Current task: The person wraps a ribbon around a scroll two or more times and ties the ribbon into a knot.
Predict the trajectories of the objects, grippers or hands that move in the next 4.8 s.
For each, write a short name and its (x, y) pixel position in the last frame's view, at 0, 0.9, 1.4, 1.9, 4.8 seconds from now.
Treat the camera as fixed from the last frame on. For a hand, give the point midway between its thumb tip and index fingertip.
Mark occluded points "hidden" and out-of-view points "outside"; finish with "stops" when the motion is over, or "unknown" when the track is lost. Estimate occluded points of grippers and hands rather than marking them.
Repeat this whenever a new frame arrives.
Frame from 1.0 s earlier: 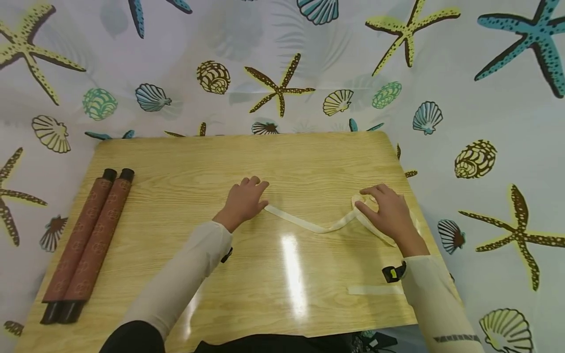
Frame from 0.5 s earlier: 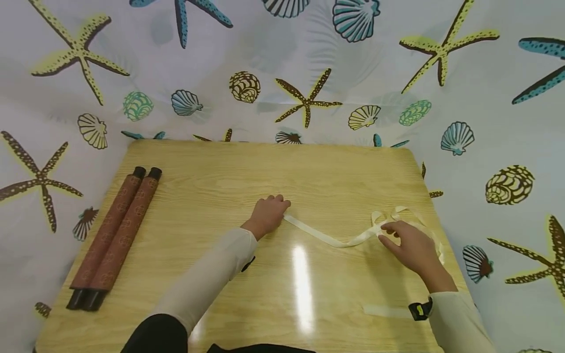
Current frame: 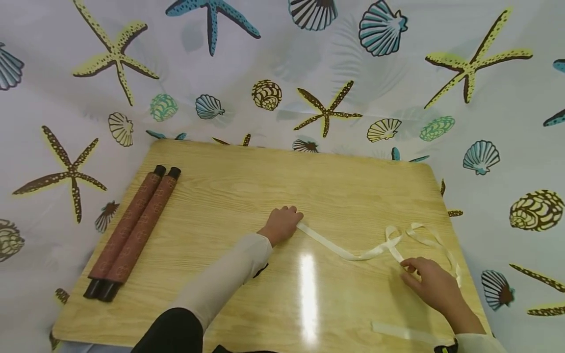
cream satin ribbon: (392, 245) (394, 251) (395, 251) (393, 249) (366, 249)
left hand: (299, 220) (297, 221) (288, 219) (264, 214) (172, 203)
right hand: (394, 267) (391, 317) (396, 316) stops

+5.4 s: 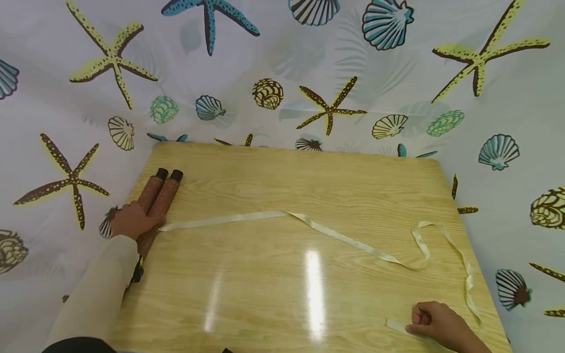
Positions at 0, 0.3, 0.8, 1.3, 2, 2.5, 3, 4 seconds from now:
red-brown double-roller scroll with black ends: (144, 233) (144, 233) (144, 232) (143, 234) (165, 222) (176, 223) (190, 221) (225, 219)
left hand: (161, 208) (161, 215) (158, 215) (156, 213) (175, 202) (187, 199) (200, 197) (232, 195)

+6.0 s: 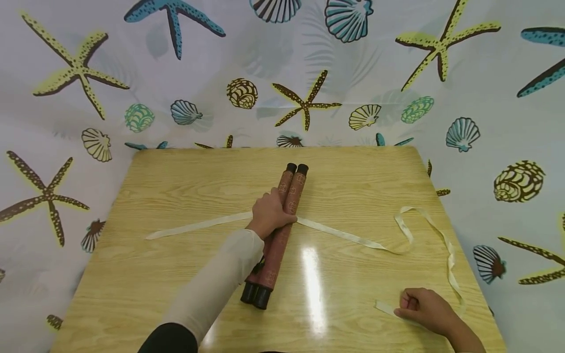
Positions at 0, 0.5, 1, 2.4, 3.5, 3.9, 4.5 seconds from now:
red-brown double-roller scroll with black ends: (279, 230) (295, 233) (309, 233) (314, 237) (312, 232) stops
left hand: (288, 205) (303, 208) (317, 209) (321, 213) (276, 208) (259, 209) (241, 211)

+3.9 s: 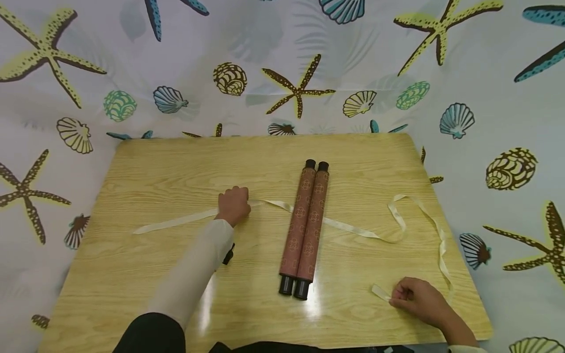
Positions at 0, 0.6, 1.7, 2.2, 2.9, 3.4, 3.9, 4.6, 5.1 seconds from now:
cream satin ribbon: (358, 230) (354, 230) (339, 228) (336, 227) (329, 224) (328, 226) (328, 226) (328, 229) (329, 231)
left hand: (251, 202) (232, 203) (215, 201) (207, 204) (192, 201) (185, 179) (179, 159) (206, 134) (248, 124)
right hand: (387, 294) (387, 294) (387, 295) (387, 293) (391, 266) (413, 226) (411, 191) (402, 167) (388, 144)

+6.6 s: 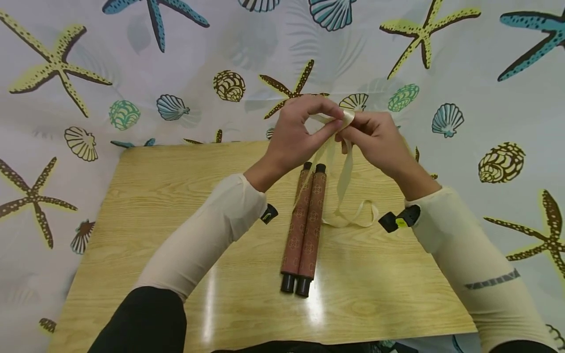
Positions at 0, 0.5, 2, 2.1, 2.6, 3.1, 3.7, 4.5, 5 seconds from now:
cream satin ribbon: (343, 186) (342, 184) (333, 176) (333, 176) (337, 171) (324, 158) (321, 170) (309, 198) (309, 209)
left hand: (342, 123) (340, 123) (319, 142) (317, 143) (305, 142) (273, 141) (224, 131) (188, 136) (170, 142)
right hand: (336, 134) (333, 136) (341, 139) (347, 139) (363, 149) (378, 161) (394, 179) (424, 208) (452, 227)

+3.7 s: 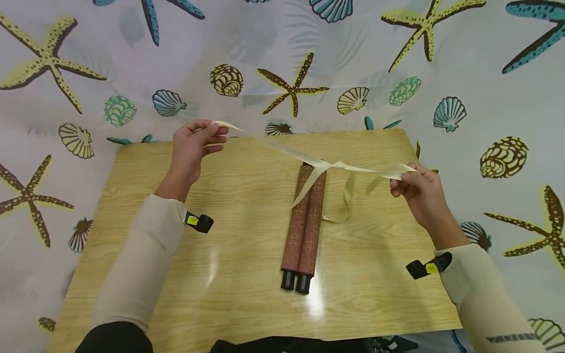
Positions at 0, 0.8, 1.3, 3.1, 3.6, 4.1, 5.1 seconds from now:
cream satin ribbon: (321, 167) (309, 195) (309, 206) stops
left hand: (222, 128) (184, 133) (166, 139) unknown
right hand: (396, 176) (426, 205) (453, 224) (436, 236) (435, 237) (390, 222) (326, 212)

